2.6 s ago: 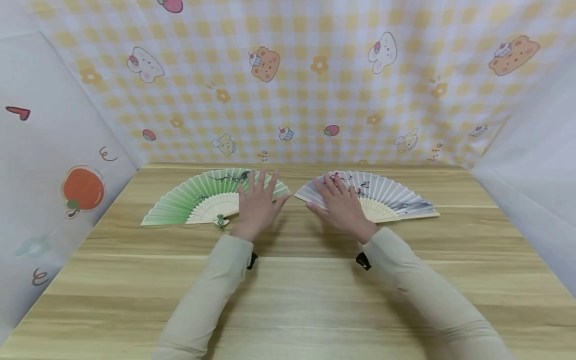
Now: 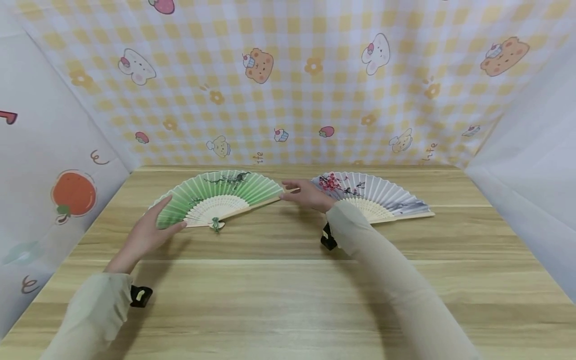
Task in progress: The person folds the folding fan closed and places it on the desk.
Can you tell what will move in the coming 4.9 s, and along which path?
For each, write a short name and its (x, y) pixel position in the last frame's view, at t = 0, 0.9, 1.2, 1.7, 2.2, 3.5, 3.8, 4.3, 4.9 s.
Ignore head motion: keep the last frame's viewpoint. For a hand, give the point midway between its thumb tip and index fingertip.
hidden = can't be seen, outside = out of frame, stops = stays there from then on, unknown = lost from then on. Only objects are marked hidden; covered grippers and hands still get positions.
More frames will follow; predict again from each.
left hand: (172, 209) (158, 213) (150, 213) (144, 216) (142, 217) (135, 221) stops

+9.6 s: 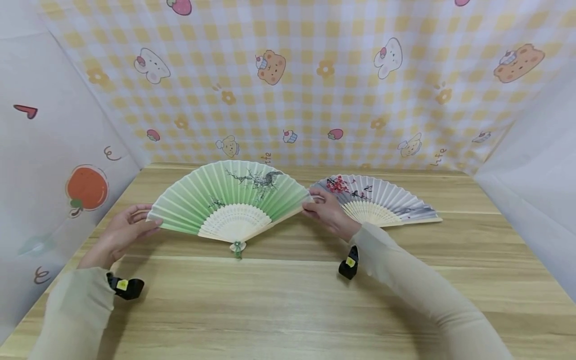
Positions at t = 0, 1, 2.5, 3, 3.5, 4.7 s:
green folding fan: (235, 202) (249, 198) (281, 197) (285, 197) (286, 201) (289, 213)
left hand: (152, 216) (162, 214) (196, 210) (200, 209) (201, 206) (213, 209)
right hand: (301, 200) (323, 199) (357, 192) (361, 192) (360, 189) (354, 189)

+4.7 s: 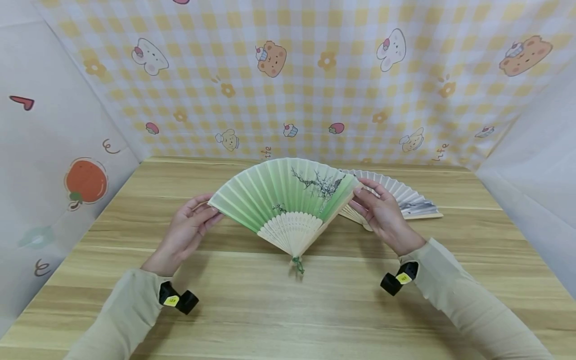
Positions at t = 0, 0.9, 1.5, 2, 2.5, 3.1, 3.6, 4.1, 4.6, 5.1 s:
green folding fan: (289, 208) (292, 216) (292, 221) (295, 225) (296, 230) (298, 236) (300, 242) stops
left hand: (212, 204) (220, 205) (224, 206) (229, 207) (236, 207) (244, 207) (251, 208) (254, 205) (256, 204) (260, 205)
right hand: (355, 184) (352, 184) (347, 186) (345, 187) (342, 190) (337, 192) (333, 196) stops

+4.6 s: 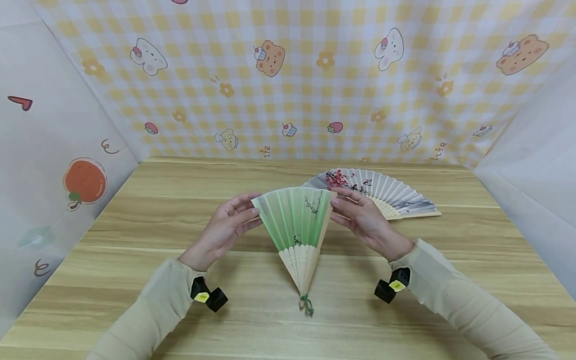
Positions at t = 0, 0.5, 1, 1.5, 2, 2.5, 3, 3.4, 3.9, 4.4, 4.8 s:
green folding fan: (298, 239) (299, 242) (299, 243) (299, 244) (300, 248) (301, 250) (303, 252) stops
left hand: (255, 204) (259, 204) (261, 203) (266, 203) (273, 203) (281, 203) (286, 203) (289, 203) (293, 204) (296, 206) (297, 207)
right hand: (330, 195) (328, 195) (326, 197) (324, 200) (320, 203) (317, 203) (316, 204) (316, 205) (316, 206) stops

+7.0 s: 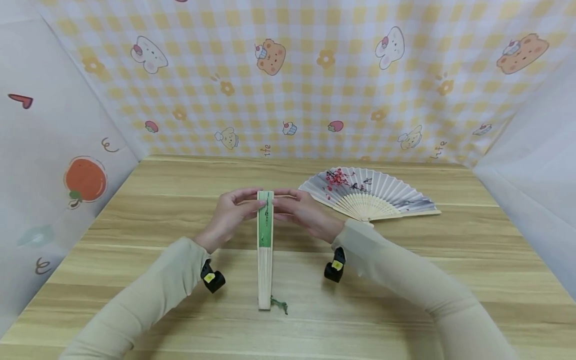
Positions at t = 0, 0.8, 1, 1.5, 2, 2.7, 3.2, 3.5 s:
green folding fan: (265, 246) (255, 235) stops
left hand: (259, 196) (249, 191) (249, 191) (250, 200) (249, 200) (250, 190) (273, 177) (288, 174)
right hand: (268, 197) (257, 193) (258, 193) (261, 198) (260, 200) (270, 202) (321, 198) (353, 189)

